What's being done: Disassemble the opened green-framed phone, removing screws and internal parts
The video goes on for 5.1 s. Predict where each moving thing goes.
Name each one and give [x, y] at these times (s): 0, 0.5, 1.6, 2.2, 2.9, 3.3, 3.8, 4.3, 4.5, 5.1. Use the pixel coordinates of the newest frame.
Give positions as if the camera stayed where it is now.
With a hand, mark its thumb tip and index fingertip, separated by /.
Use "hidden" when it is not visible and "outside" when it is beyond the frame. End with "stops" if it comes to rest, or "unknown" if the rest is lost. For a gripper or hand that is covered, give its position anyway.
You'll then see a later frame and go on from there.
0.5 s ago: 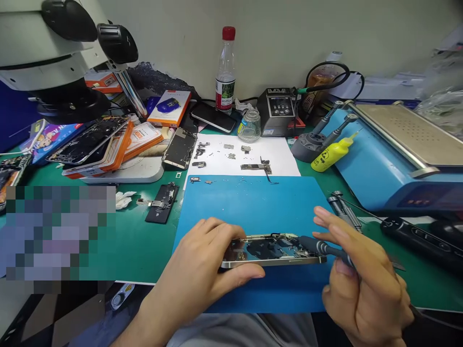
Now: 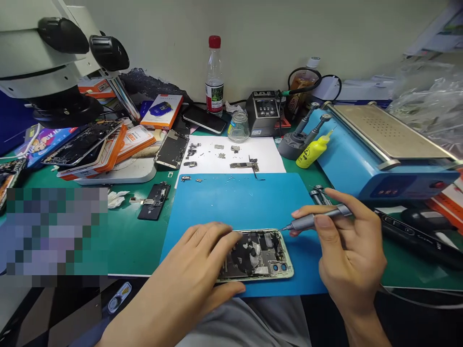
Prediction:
opened green-framed phone: [250, 255] [261, 255] [259, 255] [261, 258] [261, 259] [261, 257] [260, 257] [261, 257] [259, 259] [263, 261]
gray precision screwdriver: [317, 219] [334, 230] [303, 225] [301, 218] [306, 225] [299, 226] [293, 228] [297, 225] [299, 222] [312, 223]
left hand: [243, 283]/[243, 236] [258, 235]/[260, 241] [252, 231]/[252, 236] [264, 237]/[263, 241] [265, 232]/[264, 237] [264, 231]/[263, 236] [263, 229]/[264, 236] [260, 227]/[262, 233] [260, 226]/[260, 232] [271, 230]/[268, 233]
right hand: [315, 215]/[326, 188] [317, 224]/[348, 198] [281, 223]/[304, 205] [289, 221]/[307, 192] [293, 225]/[311, 198] [287, 226]/[307, 202] [287, 230]/[296, 208] [298, 229]/[303, 200] [287, 225]/[307, 195] [304, 224]/[322, 194]

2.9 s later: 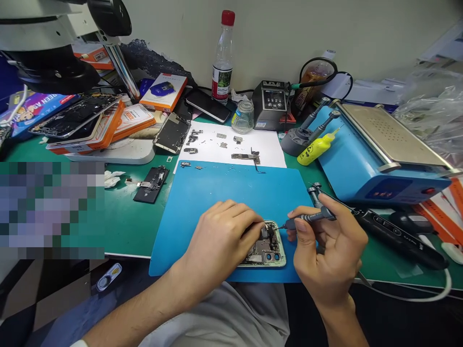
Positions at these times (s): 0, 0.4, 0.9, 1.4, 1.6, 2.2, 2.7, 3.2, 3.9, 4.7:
opened green-framed phone: [257, 248] [257, 247] [256, 246] [258, 246] [255, 247] [259, 250] [263, 250] [253, 247] [245, 244] [245, 244]
gray precision screwdriver: [305, 219] [299, 218] [293, 220] [297, 217] [299, 215] [313, 217] [352, 218] [350, 218] [351, 218] [344, 216]
left hand: [263, 223]/[261, 228] [262, 222]/[260, 227] [261, 220]/[261, 227] [259, 218]/[259, 224] [259, 217]/[257, 223] [270, 222]/[265, 224] [276, 226]/[270, 228] [277, 223]/[269, 228] [180, 167]/[180, 171] [180, 163]/[180, 170]
right hand: [291, 218]/[315, 192] [286, 219]/[312, 195] [285, 223]/[301, 200] [296, 222]/[308, 193] [286, 218]/[312, 189] [304, 217]/[326, 189] [344, 215]/[373, 194] [340, 212]/[379, 193] [356, 213]/[364, 189] [349, 210]/[358, 186]

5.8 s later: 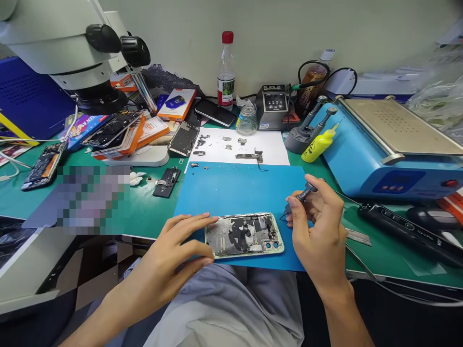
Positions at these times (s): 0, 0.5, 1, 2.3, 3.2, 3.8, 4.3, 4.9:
gray precision screwdriver: [298, 200] [298, 198] [300, 197] [300, 196] [299, 196] [296, 207] [295, 208] [297, 211]
left hand: [199, 249]/[209, 257] [184, 170]/[185, 175] [202, 171]/[204, 172] [199, 169]/[204, 171] [201, 182]/[204, 184] [228, 254]/[229, 223] stops
right hand: [287, 200]/[302, 175] [288, 199]/[303, 173] [288, 199]/[302, 174] [286, 198]/[304, 173] [290, 197]/[307, 173] [284, 213]/[301, 184] [282, 214]/[300, 186] [280, 215]/[300, 191]

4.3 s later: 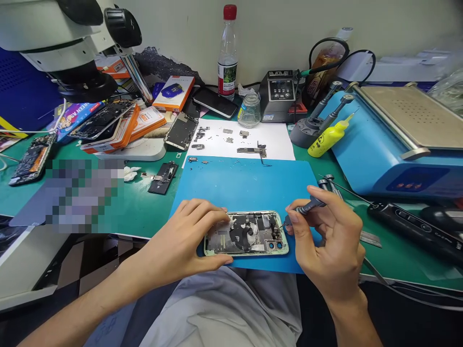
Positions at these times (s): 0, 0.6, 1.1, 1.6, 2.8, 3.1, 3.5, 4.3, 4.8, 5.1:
opened green-framed phone: [246, 233] [245, 234] [245, 234] [245, 234] [255, 233] [260, 232] [258, 232] [257, 232] [263, 235] [260, 234]
gray precision screwdriver: [304, 209] [306, 212] [304, 212] [297, 218] [314, 216] [310, 217] [306, 213] [303, 222] [307, 217] [311, 216]
left hand: [229, 256]/[229, 224] [229, 253]/[227, 224] [228, 254]/[226, 226] [227, 254]/[228, 221] [277, 234]/[272, 236] [251, 223]/[253, 232] [249, 218]/[249, 229] [249, 215]/[252, 222] [266, 231]/[262, 231] [257, 224]/[257, 227]
right hand: [288, 215]/[312, 186] [286, 215]/[312, 190] [286, 216]/[314, 191] [284, 220]/[302, 194] [307, 216]/[340, 187] [295, 217]/[323, 194] [294, 215]/[315, 189] [292, 225]/[301, 202] [290, 221]/[317, 195] [295, 221]/[324, 194]

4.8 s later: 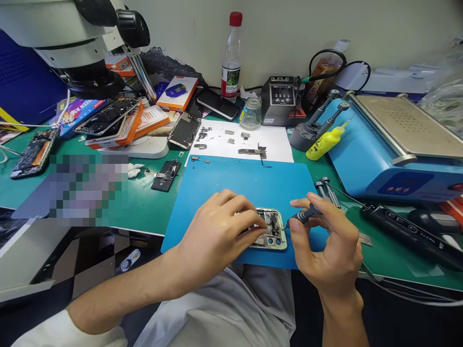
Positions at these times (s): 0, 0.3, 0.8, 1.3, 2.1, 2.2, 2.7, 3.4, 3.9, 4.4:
opened green-framed phone: [264, 229] [262, 230] [259, 225] [256, 216] [264, 218] [269, 223] [255, 229] stops
gray precision screwdriver: [305, 215] [308, 214] [307, 216] [306, 220] [304, 214] [309, 211] [335, 213] [338, 213] [335, 213] [398, 229]
left hand: [266, 228]/[262, 228] [257, 221]/[257, 224] [257, 219]/[256, 221] [256, 217]/[257, 220] [273, 228]/[267, 231] [273, 224]/[267, 226] [253, 199]/[248, 202] [213, 166]/[215, 166] [216, 164]/[219, 167] [221, 186]/[224, 183]
right hand: [289, 220]/[315, 195] [293, 220]/[321, 194] [293, 218]/[317, 194] [284, 218]/[305, 201] [290, 219]/[310, 190] [290, 217]/[318, 188] [304, 216]/[347, 193] [306, 215]/[349, 193] [307, 211]/[350, 190] [393, 211]/outside

